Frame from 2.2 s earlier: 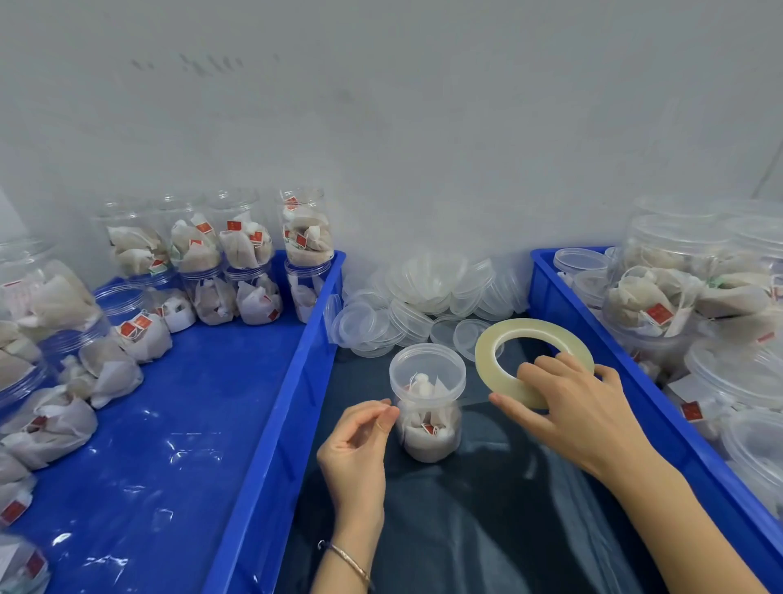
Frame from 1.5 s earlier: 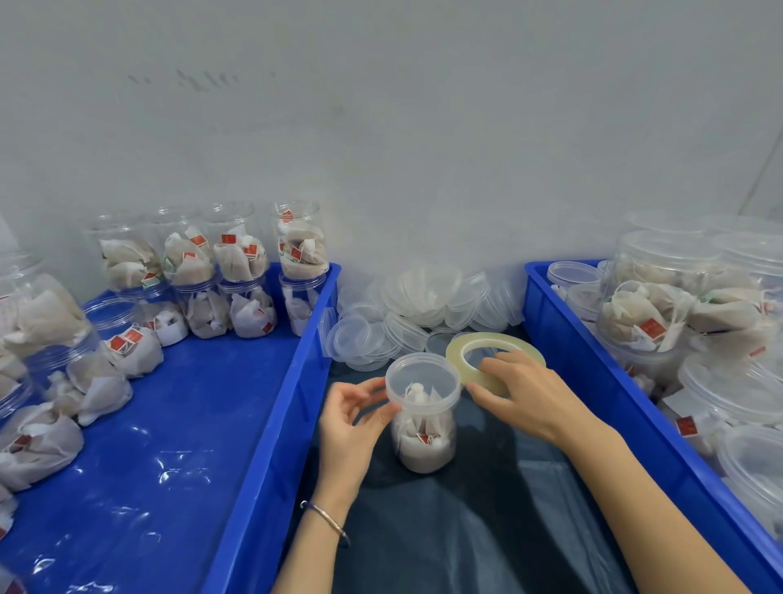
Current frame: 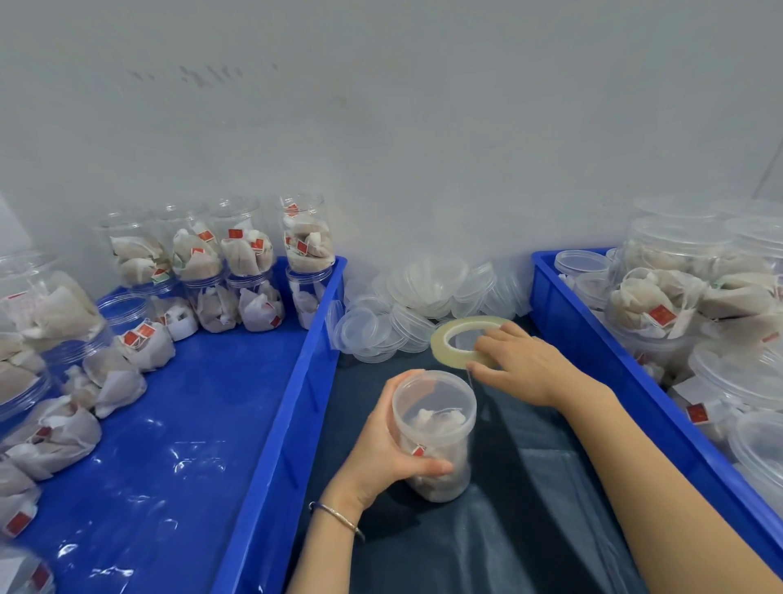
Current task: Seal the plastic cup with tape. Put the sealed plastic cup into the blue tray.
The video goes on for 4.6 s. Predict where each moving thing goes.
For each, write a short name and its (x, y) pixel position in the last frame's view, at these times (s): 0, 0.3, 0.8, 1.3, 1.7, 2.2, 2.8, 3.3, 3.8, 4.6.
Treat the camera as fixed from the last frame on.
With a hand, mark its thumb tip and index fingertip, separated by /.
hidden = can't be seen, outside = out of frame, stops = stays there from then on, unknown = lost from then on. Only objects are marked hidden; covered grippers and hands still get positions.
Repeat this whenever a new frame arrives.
roll of clear tape: (475, 343) (449, 355) (466, 360) (475, 345) (482, 350) (529, 360) (501, 400) stops
clear plastic cup of tea bags: (434, 436) (433, 436) (429, 427) (413, 411) (415, 408) (371, 356) (515, 313) (729, 299) (731, 270) hidden
left hand: (449, 474)/(424, 384) (439, 481)/(434, 375) (491, 419)/(434, 360) (454, 384)/(447, 363) (458, 374)/(445, 359) (409, 338)/(403, 324) (567, 320)/(555, 261) (733, 340)/(681, 297) (696, 331)/(647, 309) (274, 342)/(276, 324)
right hand: (466, 364)/(485, 369) (444, 375)/(459, 385) (459, 386)/(481, 391) (461, 375)/(493, 380) (458, 373)/(490, 387) (496, 386)/(542, 413) (499, 346)/(552, 287) (672, 300)/outside (666, 274)/outside (302, 342)/(297, 316)

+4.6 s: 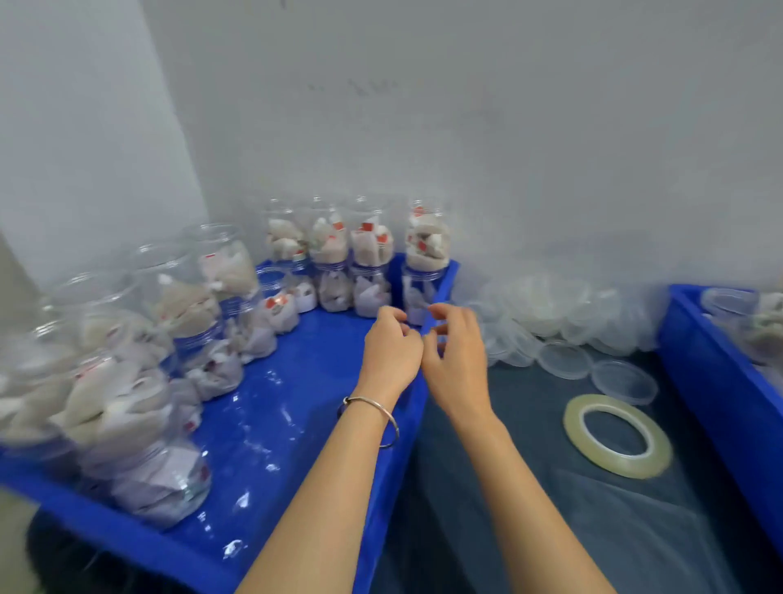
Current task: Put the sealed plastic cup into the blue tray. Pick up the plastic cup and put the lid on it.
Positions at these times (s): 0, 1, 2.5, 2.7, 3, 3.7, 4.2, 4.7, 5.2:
clear plastic cup of tea bags: (175, 290) (164, 285) (526, 383) (524, 402) (548, 420) (561, 430) (552, 439) (563, 434) (558, 438)
translucent round plastic lid: (624, 381) (624, 381) (624, 381) (624, 381) (620, 377) (614, 351) (554, 400) (558, 401) (560, 404)
left hand: (398, 328)/(400, 312) (208, 289)/(148, 248) (531, 350)/(514, 345) (535, 389)/(533, 395) (556, 422)/(553, 431) (605, 486)/(525, 369) (576, 470)/(541, 391) (540, 396)/(564, 383) (592, 473)/(546, 393)
right hand: (424, 332)/(422, 308) (314, 365)/(312, 344) (503, 436)/(513, 390) (588, 401)/(575, 364) (611, 396)/(613, 394) (643, 333)/(615, 350) (508, 402)/(518, 357) (509, 418)/(505, 357) (523, 425)/(514, 368)

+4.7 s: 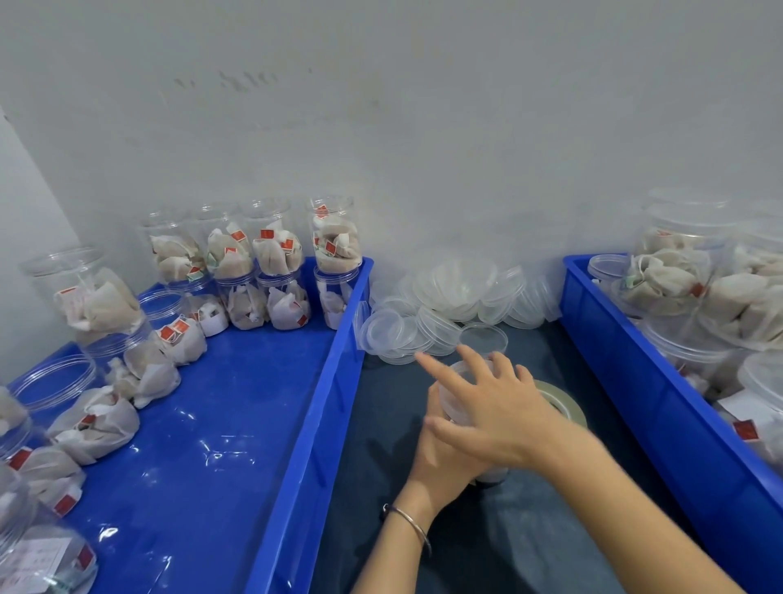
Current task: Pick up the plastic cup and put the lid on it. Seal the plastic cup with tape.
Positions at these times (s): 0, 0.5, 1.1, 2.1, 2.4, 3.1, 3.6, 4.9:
roll of clear tape: (548, 414) (548, 414) hidden (530, 360) (518, 352) (515, 360) (513, 356) (552, 363)
clear plastic cup of tea bags: (477, 425) (477, 427) (478, 426) (465, 405) stops
translucent round plastic lid: (473, 389) (475, 393) (474, 391) (460, 372) stops
left hand: (456, 388)/(477, 370) (514, 452)/(467, 381) (514, 447)/(465, 381) (517, 334)/(506, 298) (515, 354)/(506, 310) (497, 366)/(501, 358) (500, 361)/(501, 352) (543, 368)/(541, 370)
right hand: (429, 417)/(420, 353) (443, 421)/(430, 363) (437, 420)/(435, 354) (519, 367)/(541, 373) (525, 362)/(532, 363) (523, 353)/(518, 369) (521, 350)/(517, 363) (555, 356)/(555, 365)

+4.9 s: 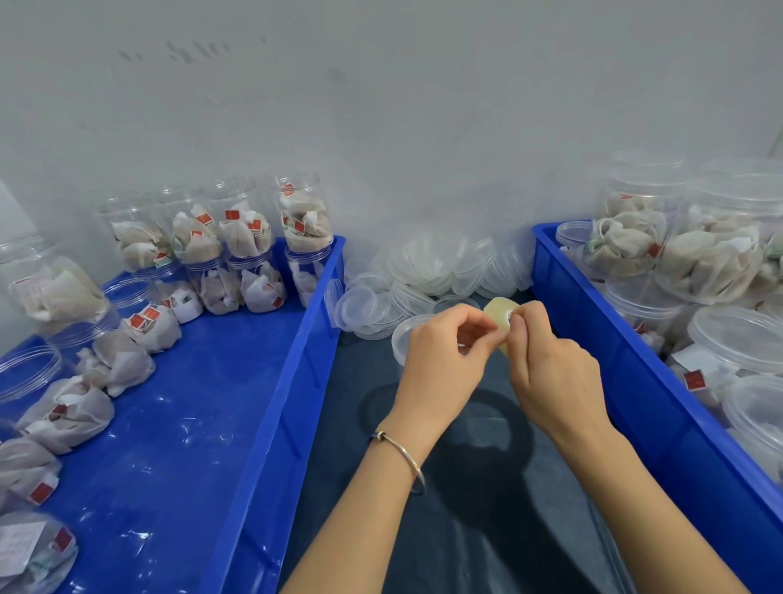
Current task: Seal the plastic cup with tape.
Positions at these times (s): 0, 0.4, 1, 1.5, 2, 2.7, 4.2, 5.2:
roll of clear tape: (505, 325) (536, 301) (546, 327) (517, 309) (479, 306) (485, 303) (514, 303) (478, 314)
clear plastic cup of tea bags: (426, 371) (426, 371) (426, 371) (427, 364) (425, 359) (435, 358) (423, 372) (429, 373)
left hand: (499, 330)/(498, 332) (440, 305)/(442, 312) (378, 380)/(381, 388) (384, 349)/(379, 362) (388, 342)/(386, 350) (399, 345)/(395, 340) (445, 383)/(418, 310) (469, 332)/(440, 314)
right hand: (509, 318)/(513, 327) (520, 321)/(538, 345) (507, 357)/(551, 370) (501, 338)/(518, 342) (466, 326)/(482, 338) (472, 320)/(483, 335) (509, 329)/(533, 334) (468, 333)/(481, 337)

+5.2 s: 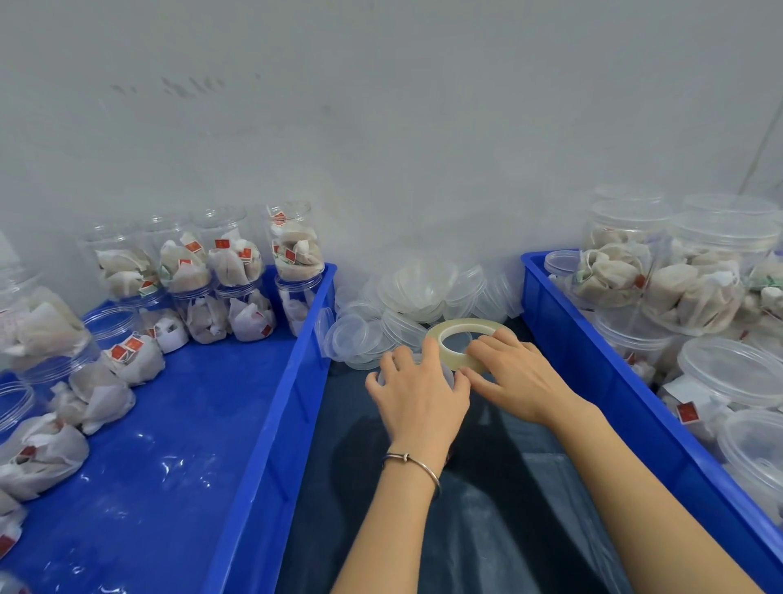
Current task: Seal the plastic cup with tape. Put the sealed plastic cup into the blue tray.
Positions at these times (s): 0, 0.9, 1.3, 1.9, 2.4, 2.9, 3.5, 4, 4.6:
roll of clear tape: (470, 345) (522, 342) (488, 385) (503, 388) stops
clear plastic cup of tea bags: (422, 410) (391, 373) (416, 389) (653, 264) (658, 270) (670, 261) (629, 282) stops
translucent round plastic lid: hidden (376, 336) (411, 355) (651, 226) (657, 231) (674, 218) hidden hidden hidden
left hand: (462, 365)/(433, 346) (399, 322)/(391, 324) (450, 374)/(430, 330) (671, 301)/(603, 278) (639, 268)/(615, 276) (615, 277)/(628, 298) (348, 344)/(360, 331) (113, 448)/(90, 417) outside
right hand: (460, 365)/(473, 369) (493, 363)/(516, 387) (441, 414)/(456, 364) (624, 297)/(700, 273) (618, 298)/(629, 288) (610, 305)/(629, 285) (377, 341)/(365, 328) (132, 463)/(119, 450) (60, 494)/(52, 451)

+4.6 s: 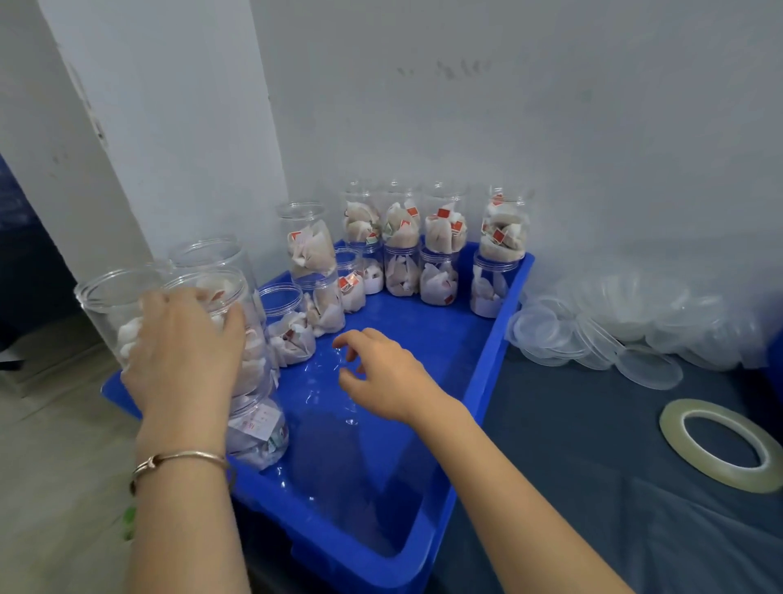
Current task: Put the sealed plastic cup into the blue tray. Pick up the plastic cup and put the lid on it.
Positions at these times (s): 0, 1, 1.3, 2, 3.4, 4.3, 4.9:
clear plastic cup of tea bags: (220, 339) (592, 337) (621, 400) (657, 433) (650, 438) (655, 438) (657, 431)
translucent round plastic lid: (648, 366) (648, 366) (648, 366) (662, 386) (659, 400) stops
left hand: (234, 306)/(194, 298) (621, 339)/(611, 342) (649, 409)/(621, 399) (711, 464)/(650, 396) (651, 398)/(676, 393) (667, 415)/(680, 409) (700, 472)/(630, 373)
right hand: (338, 367)/(332, 336) (575, 381)/(610, 340) (729, 399)/(735, 366) (632, 387)/(638, 392) (610, 412)/(607, 360) (612, 409)/(600, 377) (710, 483)/(723, 471)

